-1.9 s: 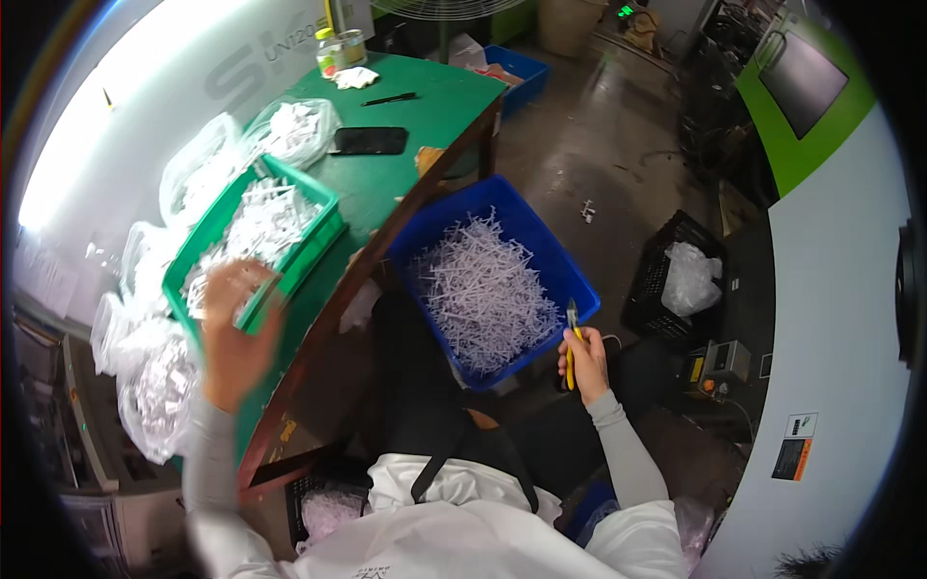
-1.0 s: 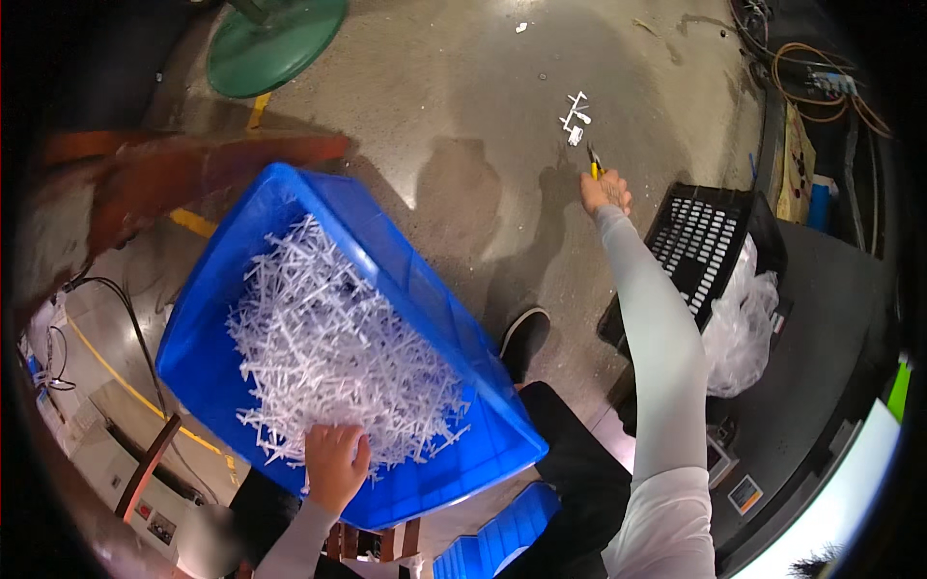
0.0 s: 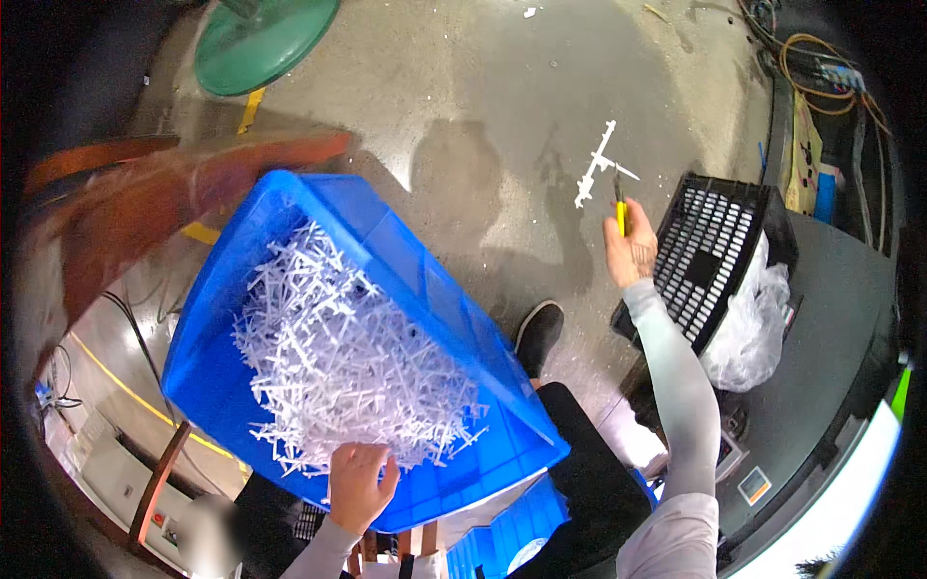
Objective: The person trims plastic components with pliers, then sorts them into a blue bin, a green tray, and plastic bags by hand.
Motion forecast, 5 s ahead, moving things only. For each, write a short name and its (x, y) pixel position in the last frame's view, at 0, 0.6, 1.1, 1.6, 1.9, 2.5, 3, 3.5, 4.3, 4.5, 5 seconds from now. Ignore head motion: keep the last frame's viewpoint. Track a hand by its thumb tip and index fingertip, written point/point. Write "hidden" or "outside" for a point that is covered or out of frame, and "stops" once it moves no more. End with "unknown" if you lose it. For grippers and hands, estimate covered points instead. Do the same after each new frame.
yellow-handled pliers: (620, 207) (395, 490) (408, 484) (408, 532) (410, 558) (413, 559) (405, 562) (406, 555) (431, 503) (441, 471) (449, 463)
white plastic sprue with parts: (598, 162) (359, 497) (375, 522) (370, 533) (375, 565) (383, 566) (370, 558) (391, 574) hidden hidden hidden
small white trimmed plastic parts: hidden hidden hidden hidden hidden hidden hidden (378, 567) outside hidden hidden
left hand: (391, 461)/(388, 454) (336, 491)/(365, 488) (363, 516)/(363, 512) (368, 542)/(363, 521) (376, 565)/(371, 551) (383, 567)/(379, 553) (345, 560)/(354, 548) (369, 569)/(380, 564) outside unknown
right hand: (614, 220)/(625, 203) (384, 498)/(392, 492) (392, 489)/(396, 486) (395, 541)/(403, 523) (401, 564)/(407, 551) (404, 563)/(411, 555) (397, 566)/(405, 557) (399, 560)/(404, 551) (420, 502)/(423, 495) (429, 469)/(432, 463) (440, 461)/(440, 449)

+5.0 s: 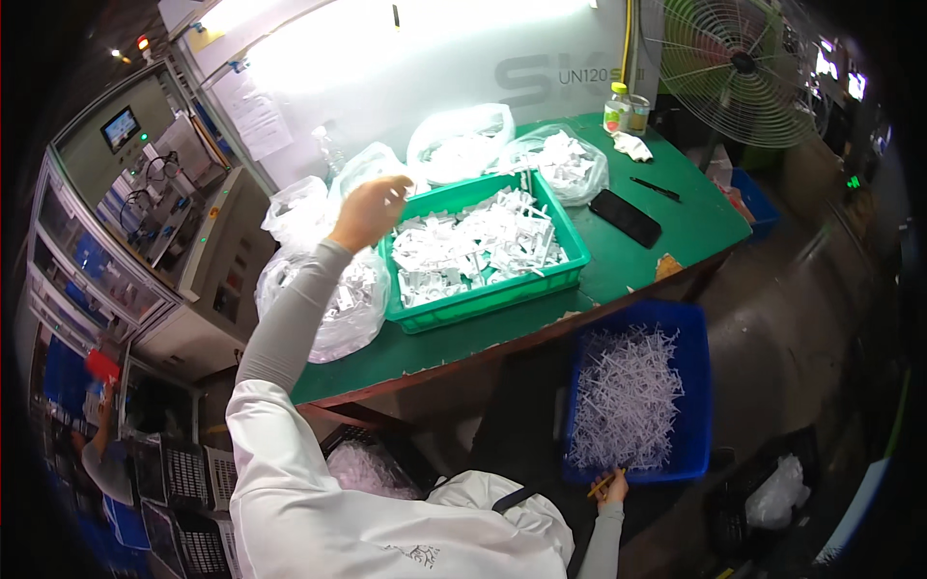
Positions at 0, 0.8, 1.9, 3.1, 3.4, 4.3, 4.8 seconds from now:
yellow-handled pliers: (608, 479) (611, 477) (606, 458) (595, 450) (584, 450) (583, 451) (588, 442)
white plastic sprue with parts: hidden (485, 183) (583, 437) (597, 412) (604, 417) stops
left hand: (398, 196)/(404, 182) (483, 184)/(484, 176) (588, 418)/(595, 417) (596, 419)/(598, 395) (594, 429)/(600, 403) (596, 429)/(599, 411) (604, 407)/(595, 411)
right hand: (615, 467)/(611, 468) (619, 468)/(616, 469) (616, 450)/(608, 451) (601, 450)/(591, 452) (589, 453)/(582, 456) (587, 452)/(582, 456) (587, 442)/(584, 444)

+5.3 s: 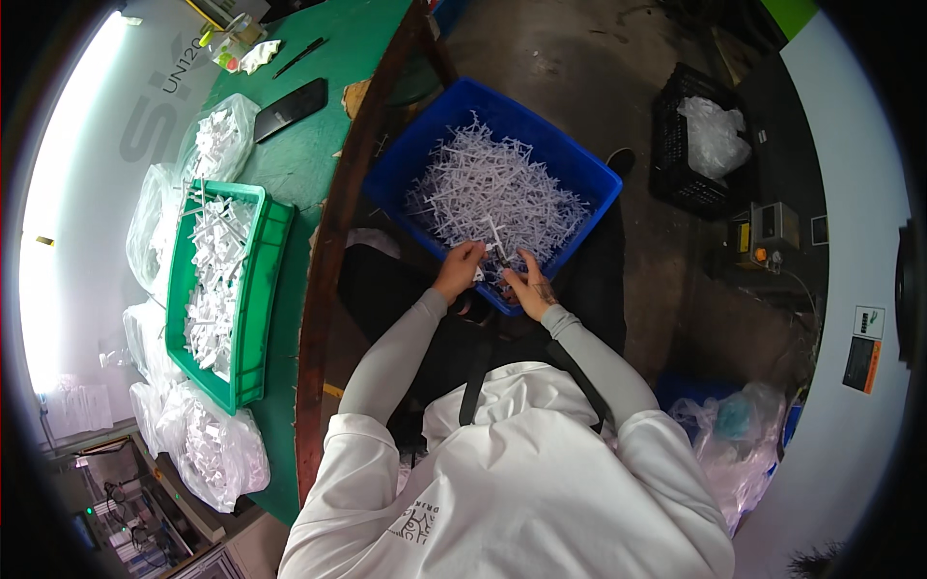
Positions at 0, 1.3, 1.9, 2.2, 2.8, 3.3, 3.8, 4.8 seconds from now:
yellow-handled pliers: (505, 271) (508, 267) (550, 276) (546, 264) (549, 267) (534, 276) (545, 262) (515, 269)
small white trimmed plastic parts: hidden (484, 265) (435, 252) (194, 437) hidden hidden hidden hidden
white plastic sprue with parts: hidden hidden hidden hidden hidden (337, 234) (512, 258) (475, 236)
left hand: (483, 243)/(486, 258) (488, 245)/(491, 260) (424, 250)/(431, 251) (178, 412)/(183, 406) (196, 310)/(190, 311) (306, 255)/(308, 242) (510, 266)/(501, 251) (481, 251)/(480, 242)
right hand: (507, 271)/(519, 250) (508, 271)/(510, 258) (543, 256)/(554, 245) (542, 245)/(545, 244) (547, 247)/(546, 251) (527, 261)/(527, 262) (527, 268)/(527, 263) (516, 268)/(517, 269)

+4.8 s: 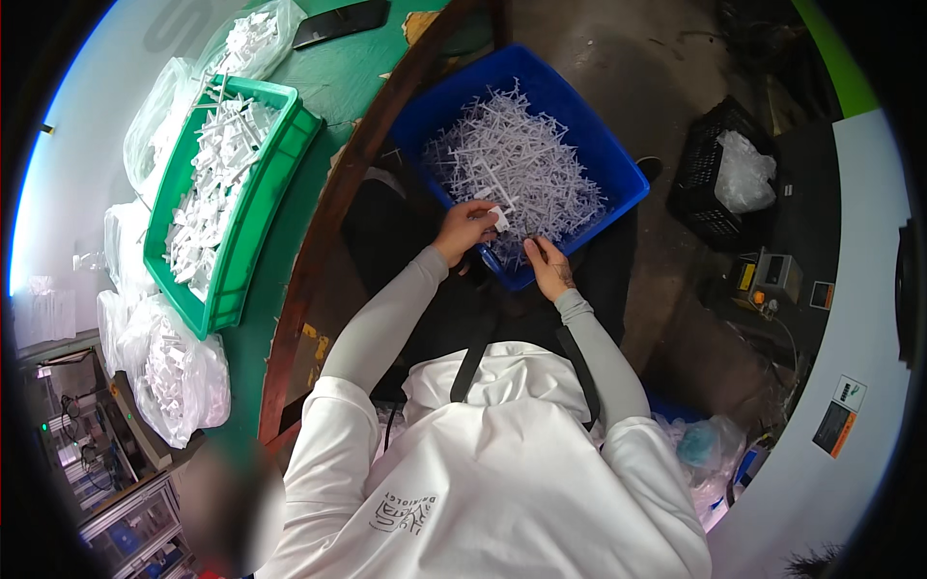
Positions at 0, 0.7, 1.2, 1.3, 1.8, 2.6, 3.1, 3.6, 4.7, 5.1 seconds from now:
yellow-handled pliers: (526, 243) (519, 246) (520, 245) (517, 249) (525, 243) (525, 242) (531, 237) (560, 251) (546, 260) (550, 262)
white plastic sprue with parts: (494, 200) (511, 208) (511, 207) (508, 210) (514, 211) (522, 215) (534, 212) hidden hidden hidden
small white trimmed plastic parts: hidden hidden hidden hidden hidden hidden (502, 243) (284, 275) hidden hidden
white plastic sprue with parts: hidden hidden hidden hidden hidden hidden hidden hidden (229, 109) (195, 99)
left hand: (497, 216)/(497, 208) (506, 227)/(509, 221) (499, 213)/(504, 219) (489, 201)/(498, 215) (500, 206)/(503, 214) (506, 217)/(510, 228) (513, 220)/(515, 232) (262, 281)/(273, 271) (234, 118)/(224, 121) (176, 108)/(190, 101)
right hand: (527, 242)/(526, 244) (519, 252)/(518, 251) (518, 251)/(520, 252) (516, 251)/(519, 253) (525, 243)/(531, 234) (522, 246)/(530, 229) (528, 242)/(532, 233) (559, 236)/(559, 231) (546, 244)/(543, 249) (548, 243)/(545, 247)

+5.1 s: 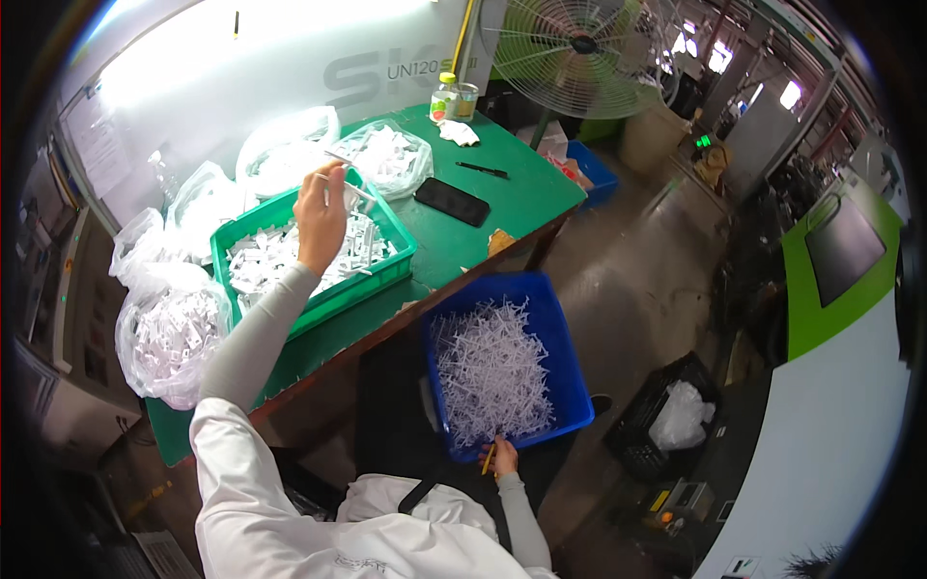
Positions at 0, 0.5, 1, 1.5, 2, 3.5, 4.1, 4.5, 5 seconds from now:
yellow-handled pliers: (491, 450) (489, 450) (490, 449) (488, 448) (487, 450) (474, 433) stops
white plastic sprue with parts: (345, 177) (308, 178) hidden hidden hidden hidden hidden hidden hidden
white plastic sprue with parts: hidden hidden hidden (278, 227) (323, 211) (477, 398) stops
left hand: (333, 171)/(338, 172) (285, 174)/(292, 176) (346, 231)/(329, 198) (316, 237)/(304, 232) (362, 226)/(350, 220) (469, 412)/(472, 403) stops
right hand: (496, 435)/(491, 438) (495, 436)/(491, 438) (494, 436)/(488, 439) (492, 435)/(487, 436) (490, 435)/(486, 437) (476, 434)/(474, 432) stops

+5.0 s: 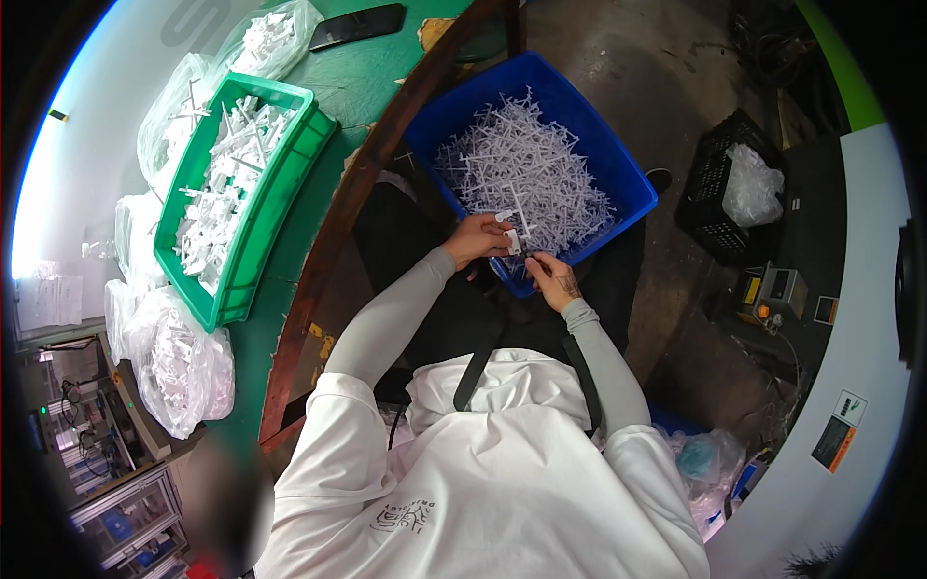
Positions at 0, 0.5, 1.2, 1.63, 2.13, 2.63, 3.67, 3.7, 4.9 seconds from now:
yellow-handled pliers: (527, 259) (526, 259) (526, 255) (530, 254) (534, 252) (532, 251) (570, 270) (567, 269) (562, 267)
small white trimmed plastic parts: hidden hidden hidden hidden hidden (510, 236) (398, 206) (336, 216) hidden
left hand: (510, 240)/(512, 229) (509, 242)/(510, 229) (500, 208)/(504, 216) (503, 216)/(504, 215) (510, 227)/(511, 227) (510, 229)/(512, 230) (378, 214)/(381, 204) (319, 234)/(321, 221) (209, 143)/(215, 135)
right hand: (528, 262)/(527, 260) (528, 262)/(527, 260) (528, 258)/(531, 254) (529, 257)/(532, 255) (534, 255)/(548, 235) (531, 255)/(539, 241) (566, 250)/(578, 242) (564, 250)/(576, 241) (565, 245)/(567, 243)

